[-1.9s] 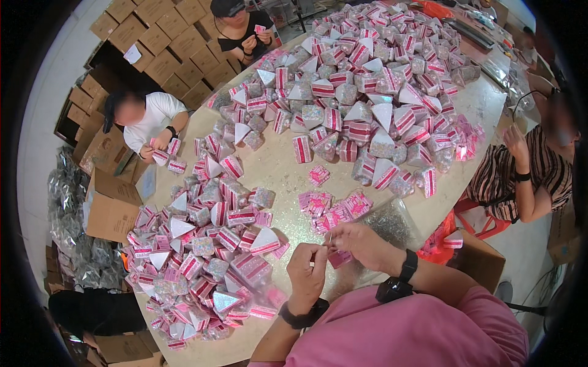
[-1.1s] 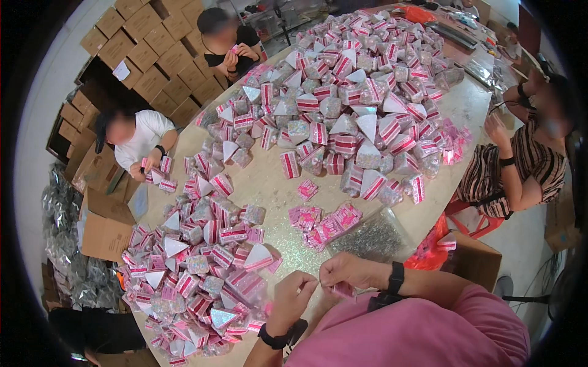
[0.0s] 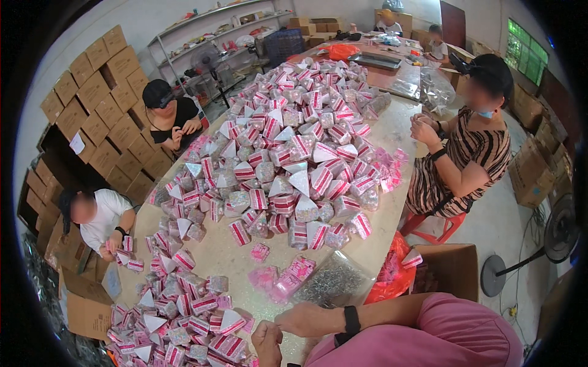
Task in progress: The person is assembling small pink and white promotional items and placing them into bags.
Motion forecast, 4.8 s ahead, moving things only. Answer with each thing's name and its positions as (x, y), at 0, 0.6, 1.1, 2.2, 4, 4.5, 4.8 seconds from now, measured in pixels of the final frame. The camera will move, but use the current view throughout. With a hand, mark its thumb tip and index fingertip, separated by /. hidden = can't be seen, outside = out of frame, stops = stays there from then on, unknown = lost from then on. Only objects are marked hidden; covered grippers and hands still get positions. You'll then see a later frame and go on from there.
glittery cake-slice ornament: (258, 225) (258, 225) (258, 225) (254, 262) (231, 331) (237, 331) (238, 328)
left hand: (272, 323)/(276, 338) (264, 316)/(271, 324) (250, 245)/(239, 233) (251, 269)/(253, 260) (260, 332)/(229, 320) (254, 338)/(235, 317) (258, 335)/(239, 314)
right hand: (282, 329)/(284, 325) (292, 316)/(293, 315) (328, 288)/(327, 286) (326, 274)/(324, 272) (261, 330)/(260, 327) (253, 319)/(247, 316) (248, 325)/(240, 320)

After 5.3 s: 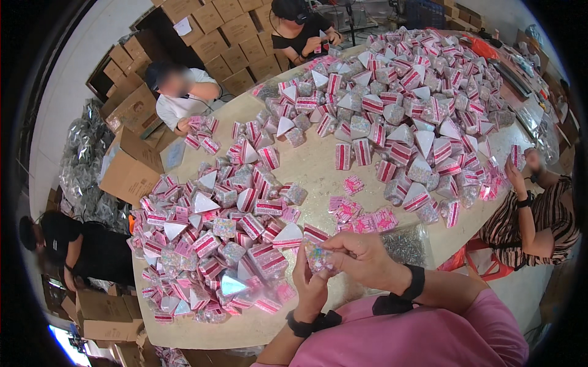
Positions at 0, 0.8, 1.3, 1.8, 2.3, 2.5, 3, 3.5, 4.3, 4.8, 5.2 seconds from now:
glittery cake-slice ornament: (320, 252) (319, 250) (318, 254) (307, 253) (309, 252) (309, 253) (309, 254) (310, 255) (317, 248) (172, 255) (179, 229)
left hand: (325, 268)/(313, 238) (333, 268)/(316, 236) (334, 266)/(315, 238) (330, 261)/(286, 235) (332, 262)/(287, 237) (335, 261)/(289, 236) (334, 264)/(288, 238) (333, 264)/(287, 239) (328, 265)/(295, 238) (192, 253)/(161, 247) (326, 266)/(322, 253)
right hand: (329, 257)/(322, 249) (327, 250)/(321, 243) (324, 252)/(317, 245) (335, 269)/(330, 263) (335, 272)/(338, 266) (336, 273)/(338, 266) (337, 268)/(338, 267) (339, 267)/(335, 264) (327, 266)/(323, 242) (377, 264)/(377, 263) (396, 267)/(393, 260)

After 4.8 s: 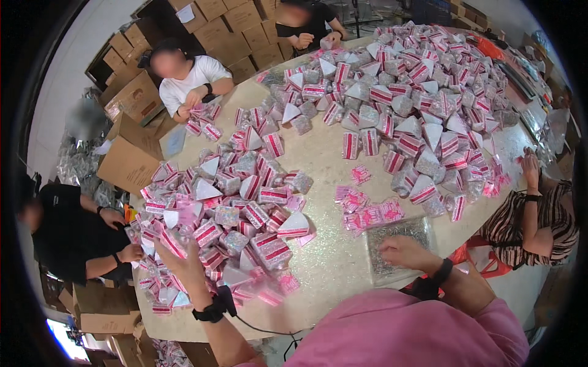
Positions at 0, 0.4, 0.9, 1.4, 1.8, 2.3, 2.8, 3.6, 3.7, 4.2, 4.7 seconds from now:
glittery cake-slice ornament: (172, 244) (179, 217) hidden hidden hidden hidden hidden hidden hidden hidden hidden
left hand: (193, 243)/(161, 236) (333, 257)/(328, 243) (350, 264)/(347, 253) (352, 270)/(352, 257) (355, 272)/(354, 259) (356, 273)/(356, 261) (338, 242)/(336, 230) (351, 224)/(340, 202) (350, 224)/(339, 205) (360, 227)/(356, 212) (341, 220)/(357, 209)
right hand: (384, 256)/(384, 255) (401, 260)/(398, 253) (399, 254)/(400, 245) (401, 251)/(402, 247) (404, 246)/(404, 242) (402, 246)/(401, 244) (406, 246)/(405, 246) (407, 241)/(406, 242) (403, 235)/(403, 235) (389, 229)/(388, 229) (389, 223)/(388, 223)

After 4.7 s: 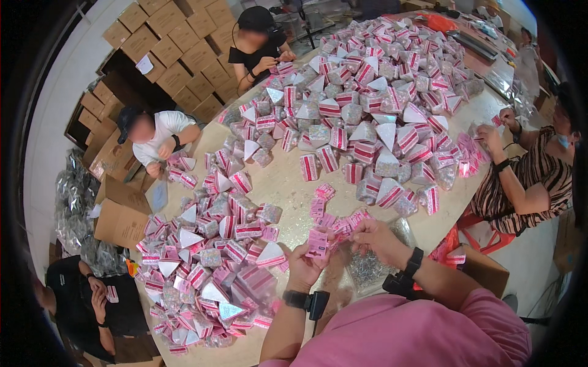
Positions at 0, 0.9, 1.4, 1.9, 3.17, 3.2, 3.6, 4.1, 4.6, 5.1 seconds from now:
pink paper tag: (318, 244) (326, 257) (311, 269) (302, 272) (304, 272) (304, 272) (318, 274) (327, 274) (339, 282) (349, 291)
left hand: (307, 244)/(322, 230) (308, 255)/(332, 240) (295, 267)/(324, 258) (287, 272)/(316, 252) (293, 274)/(306, 256) (293, 274)/(306, 256) (308, 273)/(321, 259) (311, 273)/(307, 270) (314, 276)/(310, 274) (319, 292)/(317, 287)
right hand: (354, 237)/(354, 236) (349, 237)/(350, 238) (334, 259)/(335, 255) (329, 255)/(329, 253) (324, 237)/(326, 236) (324, 240)/(326, 240) (316, 250)/(315, 250) (312, 264)/(315, 264) (316, 271)/(317, 274) (325, 285)/(326, 289)

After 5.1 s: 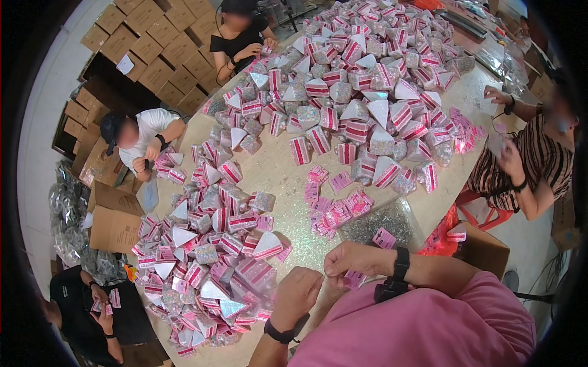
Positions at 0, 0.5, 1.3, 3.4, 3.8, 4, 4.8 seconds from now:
glittery cake-slice ornament: (300, 150) (300, 150) (300, 150) hidden (300, 246) (295, 245) (292, 254)
left hand: (321, 281)/(319, 276) (314, 265)/(317, 274) (316, 260)/(322, 273) (280, 240)/(285, 228) (304, 262)/(289, 235) (312, 265)/(277, 235) (293, 272)/(283, 240)
right hand: (327, 273)/(328, 277) (326, 267)/(327, 260) (326, 267)/(328, 263) (362, 246)/(363, 243) (344, 255)/(338, 249) (337, 258)/(331, 250) (319, 271)/(310, 263)

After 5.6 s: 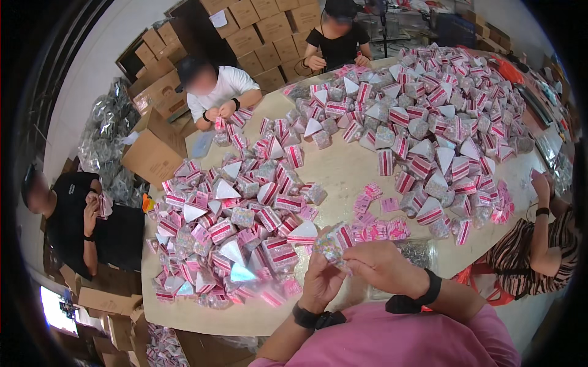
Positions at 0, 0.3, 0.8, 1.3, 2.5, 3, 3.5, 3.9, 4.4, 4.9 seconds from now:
glittery cake-slice ornament: (334, 244) (333, 242) (332, 241) (332, 242) (338, 242) (302, 258) (298, 273) (308, 270) (310, 270) (308, 264)
left hand: (322, 256)/(330, 234) (323, 256)/(332, 232) (333, 258)/(323, 229) (326, 255)/(325, 231) (325, 244)/(331, 237) (297, 252)/(292, 241) (289, 268)/(284, 258) (303, 268)/(294, 258) (308, 269)/(293, 258) (318, 267)/(293, 259)
right hand: (351, 266)/(347, 258) (350, 265)/(350, 261) (354, 265)/(353, 259) (357, 263)/(354, 256) (362, 246)/(360, 247) (356, 251)/(353, 250) (324, 271)/(322, 269) (330, 267)/(327, 266) (333, 267)/(332, 267) (335, 268)/(336, 265)

